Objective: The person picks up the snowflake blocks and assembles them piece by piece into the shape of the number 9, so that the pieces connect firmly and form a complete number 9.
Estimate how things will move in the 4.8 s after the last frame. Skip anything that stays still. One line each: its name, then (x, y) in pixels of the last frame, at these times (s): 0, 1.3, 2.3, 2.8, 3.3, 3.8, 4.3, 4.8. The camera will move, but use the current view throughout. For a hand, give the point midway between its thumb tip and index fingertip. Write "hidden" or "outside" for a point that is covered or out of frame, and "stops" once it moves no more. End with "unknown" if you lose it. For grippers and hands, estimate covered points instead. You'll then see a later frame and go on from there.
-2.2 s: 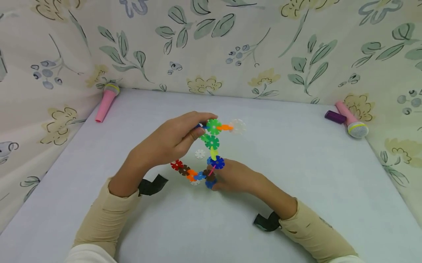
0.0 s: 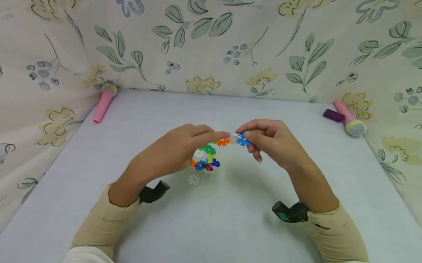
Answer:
multicolored snowflake block chain: (210, 156) (193, 155) (194, 155) (193, 164) (194, 165) (173, 154) (185, 158) (189, 162)
blue snowflake block: (243, 140) (207, 127) (207, 126) (214, 136) (216, 139) (188, 115) (193, 117) (200, 126)
blue snowflake block: hidden (211, 162) (224, 141) (231, 136) (225, 138) (197, 110) (202, 110) (212, 120)
white snowflake block: (194, 179) (194, 179) (194, 179) (194, 179) (194, 179) (194, 179) (212, 160) (236, 136)
left hand: (210, 139) (198, 133) (207, 131) (214, 142) (216, 145) (190, 115) (199, 111) (209, 122)
right hand: (242, 136) (211, 167) (223, 144) (230, 133) (224, 136) (195, 173) (210, 186) (235, 136)

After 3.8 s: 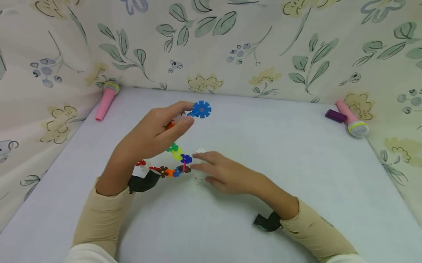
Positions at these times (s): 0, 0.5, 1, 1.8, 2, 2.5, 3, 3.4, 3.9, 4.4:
multicolored snowflake block chain: (177, 153) (190, 158) (193, 162) (200, 172) (194, 165) (193, 172) (193, 171) (195, 171) (196, 174) (196, 179)
blue snowflake block: (192, 114) (198, 116) (204, 125) (215, 141) (212, 137) (210, 136) (210, 135) (212, 134) (214, 138) (218, 145)
blue snowflake block: (202, 110) (207, 109) (216, 119) (228, 137) (225, 133) (222, 132) (222, 132) (223, 131) (225, 134) (229, 144)
white snowflake block: (196, 178) (215, 160) (241, 136) (240, 144) (237, 141) (235, 139) (235, 138) (236, 137) (240, 140) (242, 151)
white snowflake block: (201, 152) (201, 152) (201, 152) (201, 152) (201, 152) hidden hidden hidden (254, 146) (251, 153)
left hand: (194, 115) (204, 110) (214, 122) (226, 140) (222, 136) (215, 134) (220, 134) (220, 134) (221, 137) (227, 144)
right hand: (198, 172) (212, 186) (239, 135) (240, 138) (236, 132) (200, 161) unknown

